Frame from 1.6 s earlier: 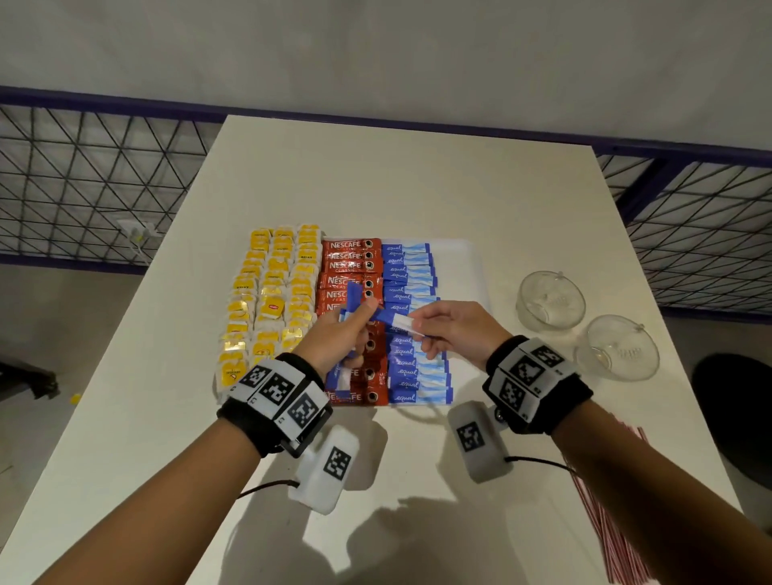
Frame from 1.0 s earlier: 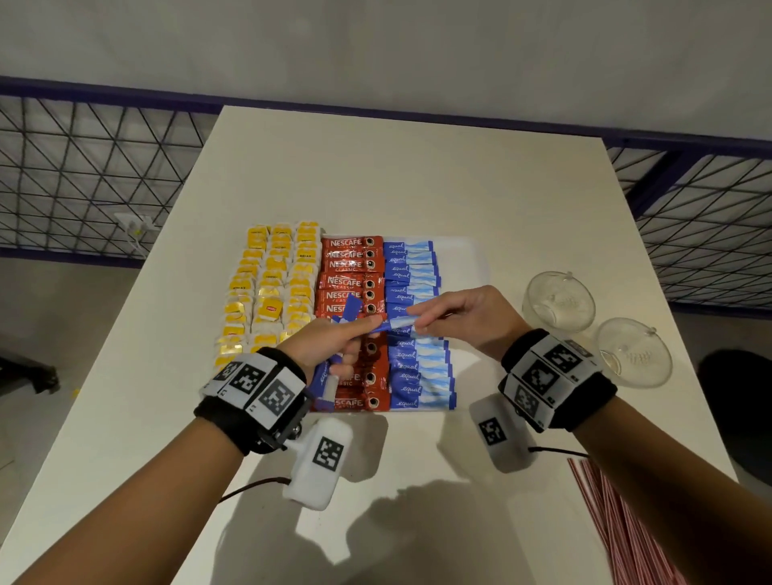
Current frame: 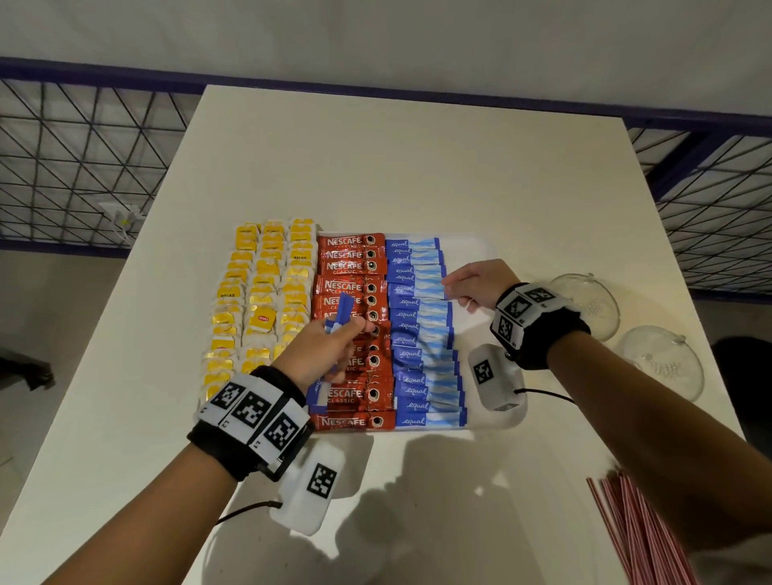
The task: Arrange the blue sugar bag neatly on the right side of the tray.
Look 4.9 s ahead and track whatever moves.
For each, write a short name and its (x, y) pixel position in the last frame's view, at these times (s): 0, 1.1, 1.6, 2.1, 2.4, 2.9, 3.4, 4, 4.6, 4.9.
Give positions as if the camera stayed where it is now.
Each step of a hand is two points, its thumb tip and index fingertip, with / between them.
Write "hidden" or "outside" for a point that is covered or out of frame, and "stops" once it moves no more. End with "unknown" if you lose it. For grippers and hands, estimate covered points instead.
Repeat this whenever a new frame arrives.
blue sugar sachet: (343, 315) (381, 322) (390, 329) (425, 300) (419, 307) (418, 309) hidden hidden hidden hidden
blue sugar sachet: hidden hidden hidden hidden hidden hidden (348, 370) (393, 357) (438, 321) (421, 323)
left hand: (364, 317)/(376, 332) (382, 326)/(385, 333) (374, 318)/(382, 333) (374, 313)/(384, 326) (365, 318)/(377, 330) (361, 308)/(377, 323) (351, 288)/(357, 302) (385, 333)/(389, 346) (373, 332)/(369, 333) (374, 333)/(368, 333)
right hand: (446, 292)/(442, 287) (386, 362)/(389, 360) (425, 333)/(406, 300) (460, 305)/(453, 297) (450, 309)/(444, 304) (430, 302)/(444, 298) (339, 395)/(355, 393) (391, 359)/(393, 378) (456, 323)/(450, 320) (444, 319)/(447, 324)

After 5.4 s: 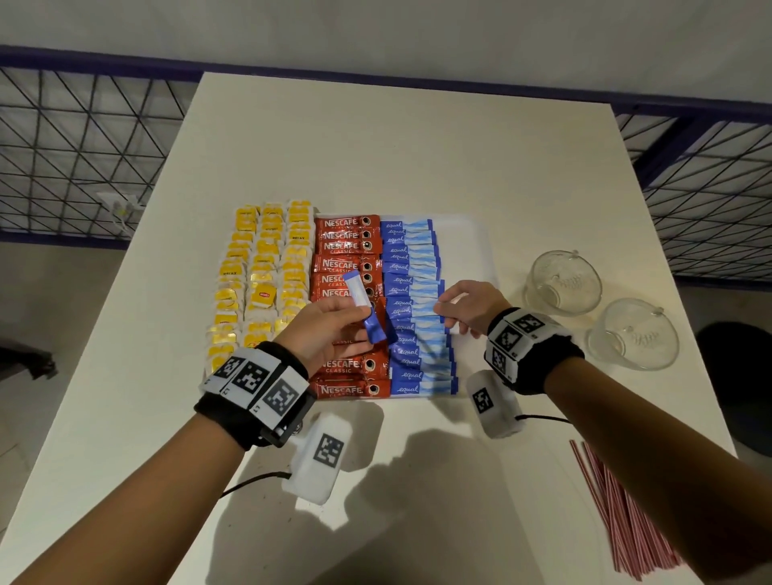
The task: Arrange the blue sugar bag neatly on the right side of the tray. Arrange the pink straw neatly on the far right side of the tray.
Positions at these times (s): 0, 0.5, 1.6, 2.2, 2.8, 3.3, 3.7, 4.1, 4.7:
blue sugar sachet: (364, 306) (368, 309) (416, 330) (437, 314) (424, 324) (420, 321) (428, 338) hidden hidden
large bunch of pink straws: (631, 513) (631, 513) (631, 513) (631, 513) (631, 513) (631, 513) (631, 513) (631, 513) (648, 481)
left hand: (369, 312)/(364, 310) (372, 313)/(372, 313) (387, 327)/(395, 316) (423, 314)/(425, 313) (383, 306)/(394, 298) (385, 314)/(397, 309) (404, 324)/(421, 324) (502, 393)/(522, 405) (504, 452)/(524, 472)
right hand: (433, 306)/(441, 305) (456, 296)/(452, 295) (434, 335)/(431, 328) (409, 337)/(411, 333) (451, 316)/(445, 320) (435, 313)/(449, 314) (457, 338)/(466, 341) (621, 427)/(639, 403) (608, 475)/(641, 482)

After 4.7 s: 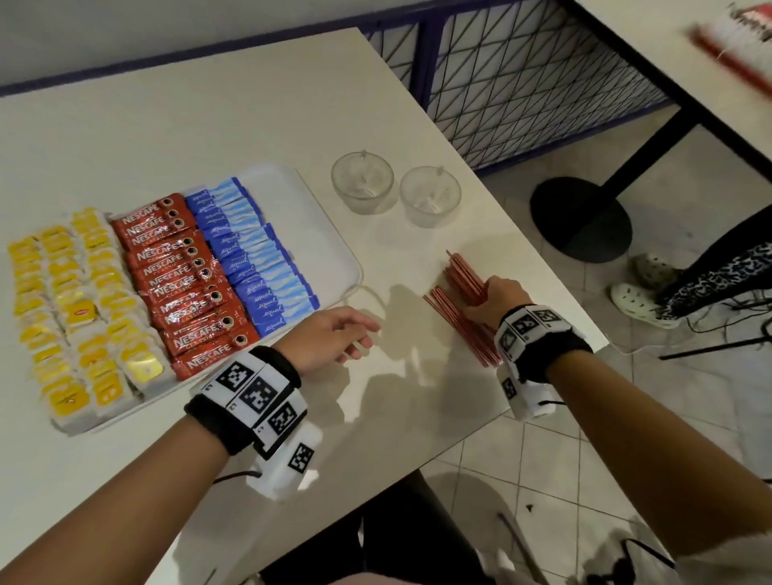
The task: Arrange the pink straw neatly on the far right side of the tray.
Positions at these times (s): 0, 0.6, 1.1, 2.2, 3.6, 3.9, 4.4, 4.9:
large bunch of pink straws: (473, 289) (473, 276) (325, 291) (321, 299) (295, 219) (298, 224) stops
small bunch of pink straws: (460, 326) (460, 326) (460, 326) (460, 326) (460, 326) (460, 326) (460, 326) (441, 317)
left hand: (364, 324)/(379, 327) (360, 315)/(372, 319) (358, 298)/(362, 275) (353, 309)/(341, 306) (284, 212)/(278, 228) (277, 218)/(280, 233) (311, 226)/(320, 228) (364, 298)/(379, 304)
right hand: (457, 305)/(483, 299) (461, 294)/(474, 301) (323, 328)/(314, 327) (316, 344)/(324, 312) (298, 240)/(318, 241) (300, 225)/(323, 233) (391, 266)/(403, 255) (445, 328)/(455, 330)

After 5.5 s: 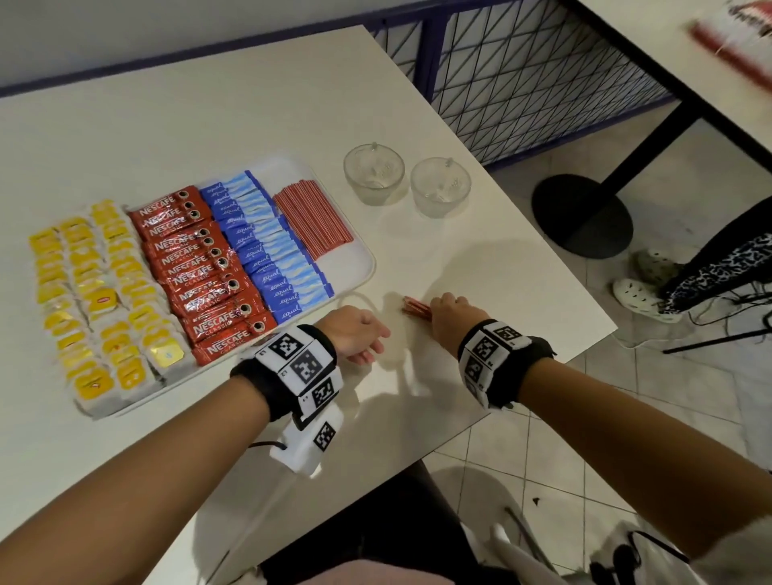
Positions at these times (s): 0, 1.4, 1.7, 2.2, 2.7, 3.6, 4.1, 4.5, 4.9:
small bunch of pink straws: (422, 310) (363, 305) (334, 292) (313, 306) (302, 282) (225, 230) (246, 212) (249, 191) (262, 173)
left hand: (377, 326)/(388, 333) (371, 293)/(367, 295) (342, 281)/(339, 299) (333, 321)/(339, 298) (313, 276)/(313, 285) (209, 190)/(225, 206) (269, 179)/(268, 196) (244, 171)/(266, 173) (224, 121)/(266, 170)
right hand: (432, 309)/(438, 306) (364, 303)/(365, 308) (335, 300)/(320, 284) (318, 334)/(322, 335) (305, 310)/(317, 320) (293, 277)/(298, 287) (271, 223)/(284, 239) (280, 260)/(288, 254) (287, 255)/(292, 247)

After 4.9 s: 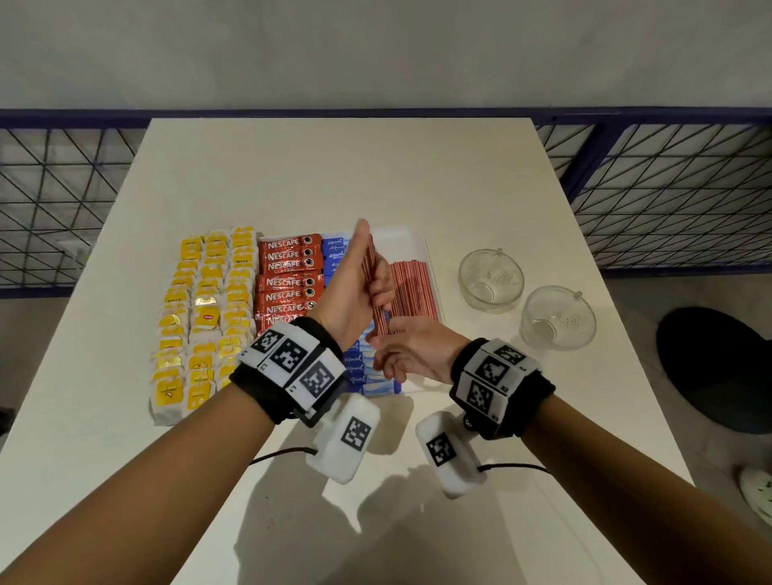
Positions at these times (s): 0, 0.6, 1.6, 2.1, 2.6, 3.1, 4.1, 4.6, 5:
small bunch of pink straws: (376, 291) (395, 282) (415, 291) (406, 296) (406, 296) hidden hidden hidden hidden
left hand: (363, 219)/(381, 276) (363, 220)/(387, 265) (400, 285)/(392, 273) (401, 290)/(393, 273) (386, 308)/(393, 306) unknown
right hand: (371, 345)/(378, 343) (400, 328)/(410, 349) (409, 307)/(419, 318) (422, 302)/(427, 303) (412, 317)/(409, 320) unknown

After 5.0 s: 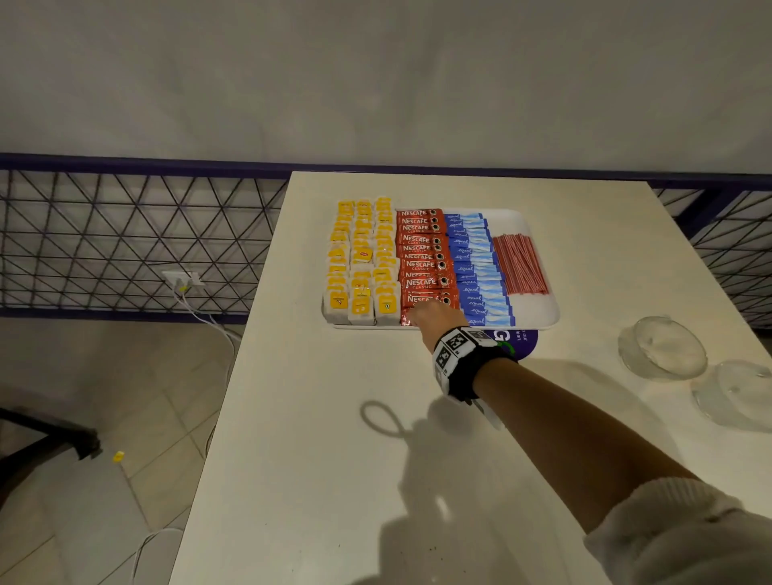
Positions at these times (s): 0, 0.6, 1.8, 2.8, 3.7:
clear glass cup: (662, 349) (662, 349) (636, 310) (581, 226) (577, 227)
clear glass cup: (738, 396) (738, 396) (712, 361) (623, 302) (592, 273)

